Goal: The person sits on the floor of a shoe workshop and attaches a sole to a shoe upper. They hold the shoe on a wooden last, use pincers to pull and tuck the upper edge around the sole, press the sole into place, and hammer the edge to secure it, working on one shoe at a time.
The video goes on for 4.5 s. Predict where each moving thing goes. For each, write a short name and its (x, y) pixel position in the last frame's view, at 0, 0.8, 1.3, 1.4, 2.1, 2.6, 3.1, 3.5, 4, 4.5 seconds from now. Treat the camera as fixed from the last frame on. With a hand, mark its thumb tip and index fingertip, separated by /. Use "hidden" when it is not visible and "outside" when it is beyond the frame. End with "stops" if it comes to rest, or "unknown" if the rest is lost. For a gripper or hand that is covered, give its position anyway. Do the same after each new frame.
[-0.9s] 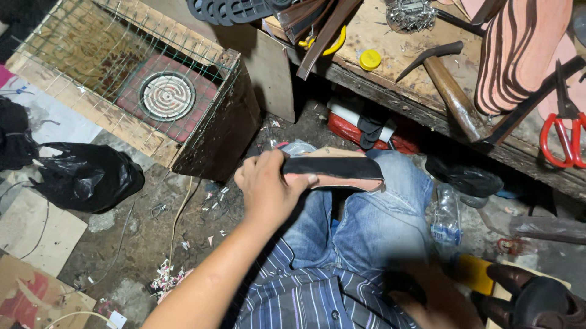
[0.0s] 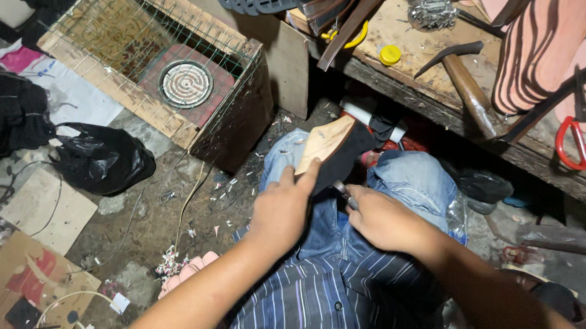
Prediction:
black shoe with pink sole on wooden last: (331, 155) (355, 163) (345, 173) (344, 167) (354, 155) (359, 157) (361, 152) (364, 153) stops
metal pincers: (349, 198) (358, 202) (347, 198) (344, 193) (339, 180) (353, 187) (361, 175) (362, 173) (374, 174) (373, 176)
left hand: (302, 201)/(314, 157) (332, 193)/(337, 155) (325, 199)/(333, 162) (328, 191)/(333, 158) (331, 167)/(337, 146) (331, 178)/(346, 156) (343, 169)/(353, 149) (347, 164)/(354, 145) (353, 175)/(367, 150) (355, 165)/(363, 141)
right hand: (353, 215)/(348, 200) (350, 210)/(341, 201) (341, 207)/(351, 193) (336, 195)/(347, 184) (344, 203)/(353, 190) (360, 208)/(367, 203) (374, 195)/(378, 180) (370, 195)/(374, 190) (376, 196)/(385, 190) (388, 190)/(389, 181)

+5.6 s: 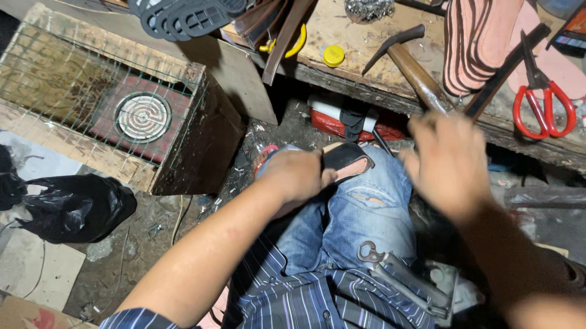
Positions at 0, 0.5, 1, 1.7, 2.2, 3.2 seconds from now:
black shoe with pink sole on wooden last: (335, 164) (316, 183) (313, 187) (308, 189) (294, 177) (300, 166)
wooden-handled cobbler's hammer: (414, 73) (425, 94) (380, 194) (346, 197) (361, 188) (401, 160)
left hand: (333, 176)/(315, 162) (292, 206)/(288, 195) (292, 205)/(289, 193) (292, 206)/(286, 195) (278, 202)/(267, 173) (276, 191)/(267, 169)
right hand: (405, 160)/(413, 126) (417, 139)/(422, 126) (377, 215)/(384, 207) (349, 224)/(360, 213) (358, 219)/(366, 188) (406, 180)/(407, 141)

